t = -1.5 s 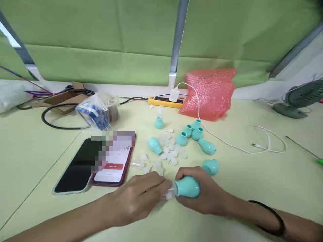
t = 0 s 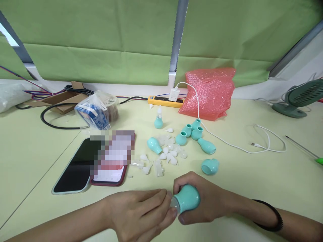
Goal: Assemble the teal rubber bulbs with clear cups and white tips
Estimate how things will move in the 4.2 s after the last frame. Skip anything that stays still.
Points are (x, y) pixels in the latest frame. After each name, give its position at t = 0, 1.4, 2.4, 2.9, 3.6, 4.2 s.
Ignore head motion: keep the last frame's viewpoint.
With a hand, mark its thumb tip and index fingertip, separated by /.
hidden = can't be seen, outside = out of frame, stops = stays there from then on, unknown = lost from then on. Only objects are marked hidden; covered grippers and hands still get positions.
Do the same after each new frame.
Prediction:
teal rubber bulb: (188, 198) (187, 197) (186, 198) (185, 193) (182, 186) (178, 187)
clear plastic cup: (174, 204) (174, 201) (174, 203) (171, 195) (175, 172) (175, 175)
left hand: (164, 226)/(175, 213) (163, 228)/(175, 211) (161, 225)/(177, 211) (158, 201)/(172, 196) (146, 162)/(148, 158) (145, 159)/(149, 159)
right hand: (186, 224)/(176, 198) (182, 224)/(175, 194) (184, 223)/(180, 205) (176, 219)/(175, 199) (176, 188)/(177, 181) (176, 192)/(177, 185)

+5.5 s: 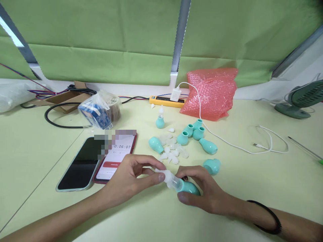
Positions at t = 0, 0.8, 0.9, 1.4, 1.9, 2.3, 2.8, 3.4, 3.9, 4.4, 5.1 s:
teal rubber bulb: (189, 189) (195, 180) (196, 181) (195, 183) (197, 190) (197, 188) (198, 188) (196, 188) (197, 189) (196, 190) (189, 148)
clear plastic cup: (175, 183) (175, 174) (176, 174) (176, 176) (178, 183) (178, 181) (178, 183) (175, 182) (175, 184) (174, 186) (202, 143)
white silicone tip: (165, 175) (163, 171) (164, 171) (164, 174) (167, 181) (167, 180) (169, 182) (164, 181) (163, 183) (163, 185) (212, 139)
left hand: (164, 177)/(167, 174) (162, 173)/(166, 169) (162, 173)/(166, 169) (164, 178)/(170, 172) (164, 186)/(173, 184) (165, 186)/(174, 181) (164, 187)/(173, 185) (160, 188)/(171, 178) (166, 191)/(171, 186) (167, 190)/(169, 191) (155, 172)/(158, 165)
right hand: (181, 196)/(181, 178) (183, 184)/(182, 177) (185, 184)/(181, 176) (189, 183)/(181, 172) (190, 191)/(182, 178) (189, 190)/(182, 177) (190, 188)/(182, 178) (185, 191)/(181, 177) (187, 190)/(182, 182) (186, 194)/(181, 185) (199, 148)/(201, 140)

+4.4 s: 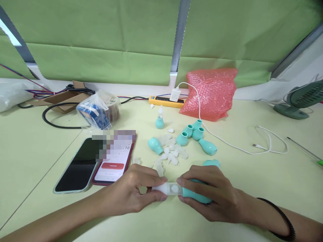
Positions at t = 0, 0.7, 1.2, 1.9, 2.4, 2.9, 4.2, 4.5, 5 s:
teal rubber bulb: (196, 192) (189, 150) (193, 145) stops
clear plastic cup: (174, 189) (202, 144) (199, 138) stops
white silicone tip: (162, 188) (213, 140) (204, 134) (200, 136) stops
clear plastic cup: (159, 167) (159, 167) (159, 167) (163, 173) (164, 180) (165, 179) (165, 187) stops
left hand: (166, 193)/(169, 193) (154, 174)/(158, 166) (153, 168)/(155, 170) (155, 175)/(155, 181) (160, 179)/(162, 183) (160, 181)/(165, 183) (166, 190)/(171, 191) (165, 189)/(170, 190) (163, 188)/(170, 187)
right hand: (186, 197)/(181, 187) (199, 149)/(201, 141) (197, 142)/(198, 127) (175, 187)/(165, 177) (175, 192)/(167, 186) (175, 184)/(170, 183) (168, 194)/(163, 184) (167, 194)/(163, 185) (167, 196)/(164, 184)

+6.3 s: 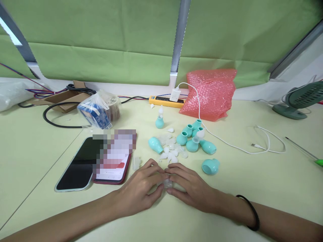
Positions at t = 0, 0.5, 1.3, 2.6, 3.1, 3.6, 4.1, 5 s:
left hand: (163, 185)/(170, 186) (163, 186)/(169, 182) (163, 186)/(169, 185) (164, 186)/(166, 186) (166, 188)/(166, 192) (168, 186)/(172, 179) (169, 195)/(175, 186) (174, 202)/(175, 186)
right hand: (168, 190)/(165, 181) (168, 188)/(165, 180) (167, 189)/(165, 181) (168, 189)/(165, 180) (169, 192)/(167, 185) (174, 190)/(171, 185) (176, 193)/(174, 193) (177, 191)/(177, 195)

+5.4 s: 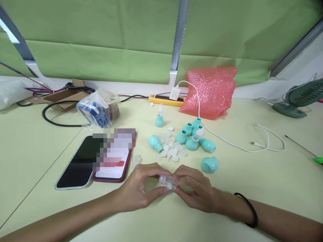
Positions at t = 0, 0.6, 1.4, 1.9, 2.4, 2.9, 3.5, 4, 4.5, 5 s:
clear plastic cup: (168, 182) (169, 181) (171, 184) (171, 182) (170, 185) (171, 183) (171, 178) (171, 175) stops
left hand: (170, 190)/(175, 179) (169, 186)/(175, 174) (163, 182)/(165, 188) (163, 186)/(166, 192) (166, 183)/(168, 187) (168, 184)/(172, 183) (165, 183)/(177, 174) (164, 185)/(177, 167) (162, 186)/(178, 167) (162, 191)/(180, 166)
right hand: (177, 187)/(175, 188) (176, 188)/(175, 186) (175, 190)/(172, 185) (174, 188)/(174, 182) (171, 192)/(171, 185) (173, 189)/(171, 182) (174, 182)/(170, 173) (175, 171)/(171, 170) (175, 169)/(171, 171) (175, 168)/(171, 171)

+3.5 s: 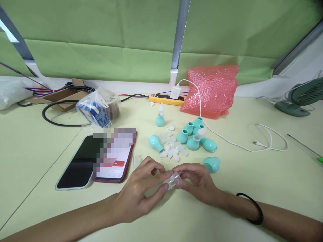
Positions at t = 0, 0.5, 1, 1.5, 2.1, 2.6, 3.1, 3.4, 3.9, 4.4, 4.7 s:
clear plastic cup: (172, 180) (172, 177) (173, 175) (174, 175) (170, 184) (168, 185) (169, 184) (164, 177) (167, 180) (165, 174) (166, 172)
teal rubber bulb: (212, 164) (212, 164) (212, 164) (212, 164) (212, 164) (212, 164) (212, 164) (212, 164) (210, 169) (192, 188) (182, 189)
left hand: (166, 186)/(179, 176) (165, 187)/(179, 168) (163, 188)/(180, 169) (164, 193)/(182, 167) (172, 182)/(176, 174) (172, 191)/(177, 182) (172, 190)/(177, 178) (170, 182)/(171, 174) (172, 191)/(169, 177) (165, 168)/(173, 165) (168, 180)/(163, 167)
right hand: (176, 184)/(171, 175) (177, 172)/(173, 172) (177, 171)/(172, 172) (176, 169)/(172, 172) (177, 192)/(172, 184) (177, 194)/(171, 186) (177, 191)/(172, 181) (186, 192)/(172, 176) (220, 171)/(209, 175) (200, 201)/(197, 184) (183, 199)/(186, 184)

